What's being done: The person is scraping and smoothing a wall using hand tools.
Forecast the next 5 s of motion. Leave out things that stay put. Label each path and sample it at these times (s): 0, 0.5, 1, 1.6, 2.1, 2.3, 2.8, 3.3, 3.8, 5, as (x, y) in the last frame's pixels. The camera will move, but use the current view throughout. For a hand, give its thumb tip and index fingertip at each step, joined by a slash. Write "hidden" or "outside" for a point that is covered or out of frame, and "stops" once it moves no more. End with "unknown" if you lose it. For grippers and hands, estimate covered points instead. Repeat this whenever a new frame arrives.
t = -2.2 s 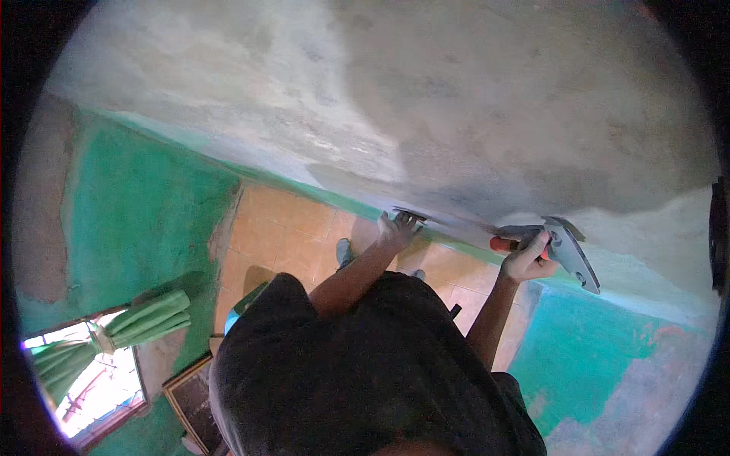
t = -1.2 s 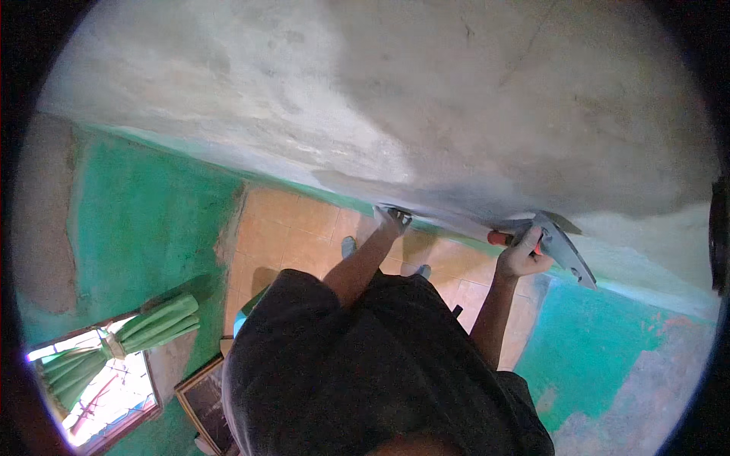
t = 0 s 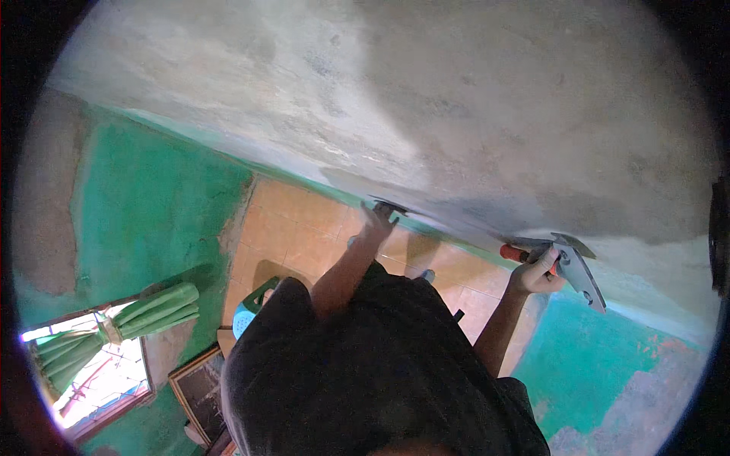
folded piece of sandpaper: (388, 205) (369, 200) (391, 209) (414, 211) (397, 201) (388, 200) (388, 198) (395, 199) (391, 199) (412, 202)
left hand: (360, 200)/(382, 197) (337, 196)/(361, 189) (368, 199)/(396, 193) (382, 204)/(411, 201) (366, 202)/(390, 191) (363, 200)/(384, 191) (359, 198)/(383, 186) (375, 194)/(394, 190) (390, 198)/(402, 187) (417, 208)/(405, 196)
right hand: (553, 246)/(546, 253) (554, 245)/(548, 250) (551, 241)/(545, 244) (549, 243)/(549, 243) (553, 237)/(542, 244) (554, 237)/(546, 240) (555, 237)/(550, 239) (573, 249)/(569, 241) (579, 262)/(567, 238) (586, 265)/(573, 235)

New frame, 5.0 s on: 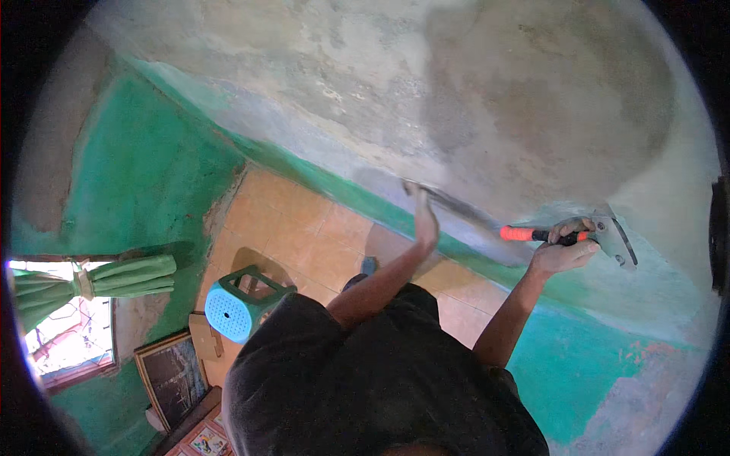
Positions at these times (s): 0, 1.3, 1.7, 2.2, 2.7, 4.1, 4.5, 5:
wall scraper with orange and black handle: (566, 237) (562, 236) (564, 240) (565, 240) (565, 238) (568, 249) (567, 246) (571, 251)
folded piece of sandpaper: (415, 188) (421, 194) (422, 191) (433, 195) (403, 198) (428, 211) (424, 218) (446, 222)
left hand: (419, 192)/(409, 183) (428, 184)/(417, 190) (432, 197)/(420, 186) (421, 190)/(411, 182) (399, 191)/(410, 184) (408, 202)/(424, 201) (407, 211)/(422, 209) (428, 213)/(441, 214)
right hand: (601, 249)/(585, 220) (597, 246)/(578, 214) (592, 248)/(577, 216) (597, 251)/(581, 219) (598, 251)/(580, 218) (607, 263)/(590, 225) stops

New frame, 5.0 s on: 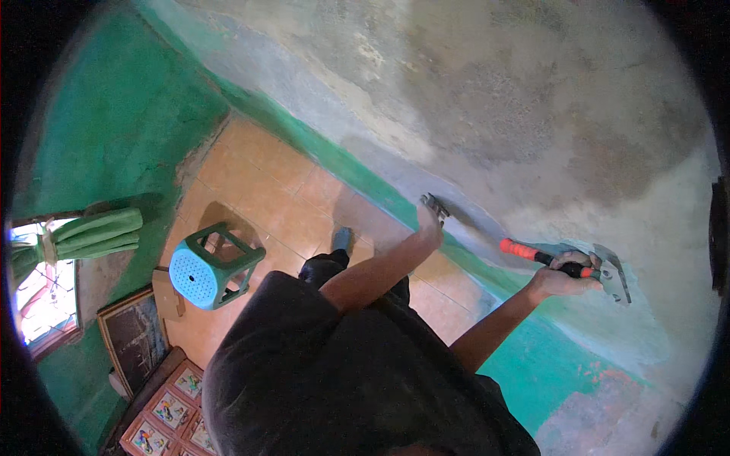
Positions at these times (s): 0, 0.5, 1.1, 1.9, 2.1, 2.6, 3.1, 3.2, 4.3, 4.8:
folded piece of sandpaper: (436, 206) (433, 206) (386, 190) (390, 191) (381, 183) (368, 180) (367, 174) (382, 179) (389, 188) (396, 188)
left hand: (418, 194)/(431, 197) (423, 195)/(434, 200) (364, 180)/(384, 178) (365, 178)/(387, 176) (357, 173)/(377, 170) (348, 168)/(365, 168) (349, 164)/(369, 167) (357, 168)/(378, 171) (368, 176)/(386, 178) (372, 175)/(391, 177)
right hand: (602, 289)/(590, 248) (601, 289)/(588, 248) (595, 291)/(584, 252) (582, 287)/(570, 251) (580, 282)/(567, 246) (573, 281)/(564, 245) (580, 286)/(569, 251) (582, 290)/(573, 255) (591, 295)/(580, 257) (593, 297)/(583, 259)

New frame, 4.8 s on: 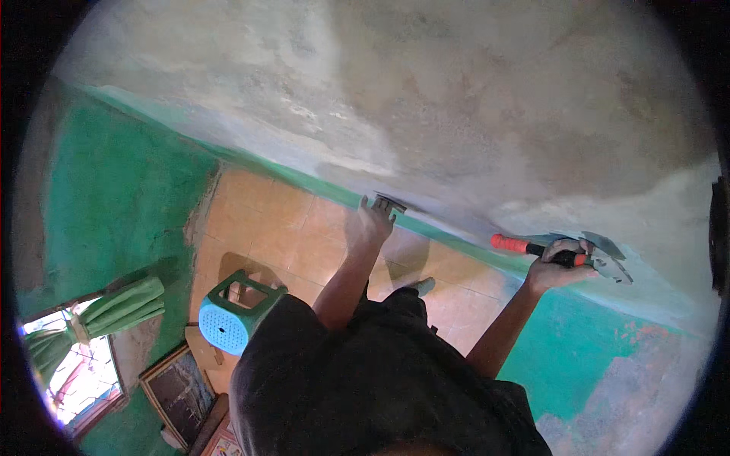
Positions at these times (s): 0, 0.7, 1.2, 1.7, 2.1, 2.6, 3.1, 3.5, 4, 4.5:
wall scraper with orange and black handle: (562, 256) (557, 246) (566, 259) (586, 272) (595, 274) (584, 271) (581, 270) (585, 269) (589, 269) (593, 289)
folded piece of sandpaper: (389, 204) (374, 202) (431, 215) (391, 207) (430, 218) (441, 220) (463, 219) (469, 223) (493, 232) (519, 245)
left hand: (363, 198)/(383, 194) (357, 203)/(379, 199) (404, 208)/(427, 203) (374, 202)/(391, 195) (408, 210)/(427, 205) (422, 210)/(439, 203) (436, 212)/(454, 204) (447, 218)/(466, 203) (501, 246)/(486, 221) (529, 254)/(510, 233)
right hand: (597, 277)/(581, 238) (592, 271)/(576, 233) (593, 267)/(576, 235) (608, 278)/(593, 255) (614, 281)/(598, 260) (603, 272)/(586, 254) (600, 270)/(583, 253) unknown

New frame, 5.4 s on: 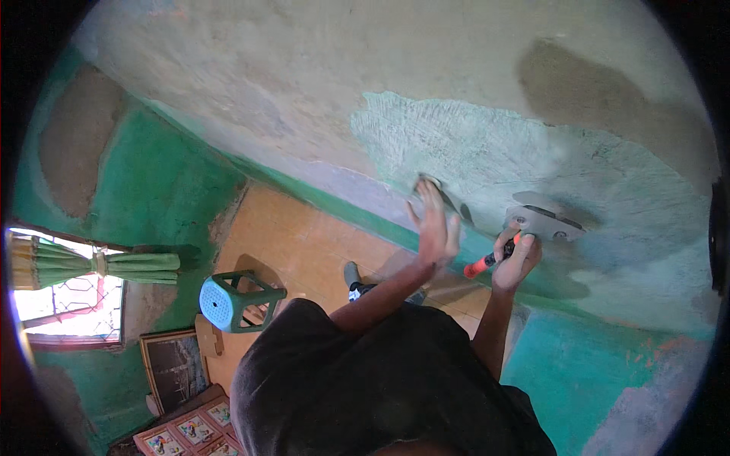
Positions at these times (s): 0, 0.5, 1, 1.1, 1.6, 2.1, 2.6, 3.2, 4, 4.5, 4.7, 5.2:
wall scraper with orange and black handle: (514, 242) (508, 236) (478, 216) (471, 212) (460, 212) (460, 215) (440, 194) (402, 179) (282, 126) (300, 96) (296, 93) (288, 93)
folded piece of sandpaper: (427, 188) (409, 177) (387, 166) (372, 138) (415, 145) (423, 105) (427, 151) (432, 141) (504, 151) (557, 179) (469, 158) (506, 187)
left hand: (453, 212)/(425, 182) (439, 200)/(408, 169) (418, 190)/(393, 160) (412, 174)/(384, 140) (426, 188)/(421, 150) (435, 167)/(425, 110) (420, 233)/(430, 170) (402, 197)/(412, 169) (321, 144)/(325, 136) (303, 116)/(329, 112) (305, 114)/(327, 111) (301, 104)/(320, 107)
right hand: (532, 236)/(515, 228) (521, 231)/(504, 228) (492, 207)/(480, 201) (485, 205)/(472, 198) (477, 203)/(459, 197) (478, 215)/(463, 206) (440, 196)/(440, 180) (402, 187)/(419, 162) (488, 159)/(491, 147) (527, 180)/(536, 175) (474, 172)/(477, 168) (517, 195)/(511, 196)

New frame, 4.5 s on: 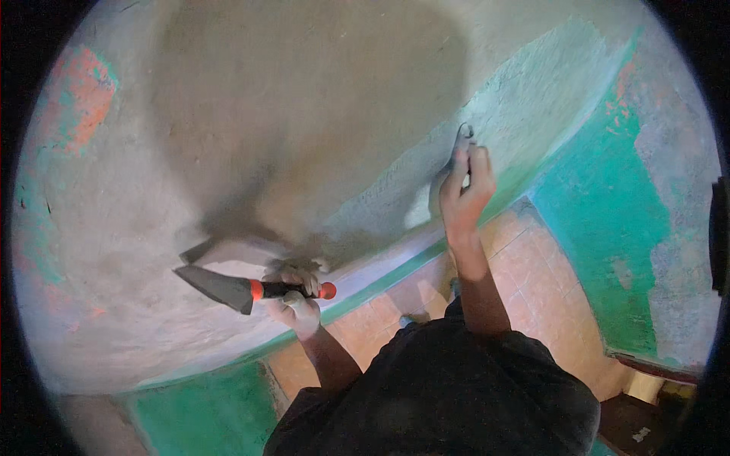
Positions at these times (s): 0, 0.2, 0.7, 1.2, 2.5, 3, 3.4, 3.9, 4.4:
folded piece of sandpaper: (462, 142) (399, 196) (436, 182) (460, 168) (510, 93) (500, 38) (476, 29) (499, 4) (484, 40)
left hand: (284, 300)/(288, 276) (280, 297)/(283, 275) (266, 293)/(276, 278) (258, 298)/(272, 280) (258, 299)/(274, 279) (261, 299)/(278, 276) stops
right hand: (447, 166)/(447, 156) (412, 200)/(410, 196) (448, 178)/(445, 183) (469, 169)/(465, 171) (504, 110)/(501, 103) (488, 79)/(477, 65) (471, 66)/(468, 64) (482, 41)/(477, 40) (473, 62)/(465, 68)

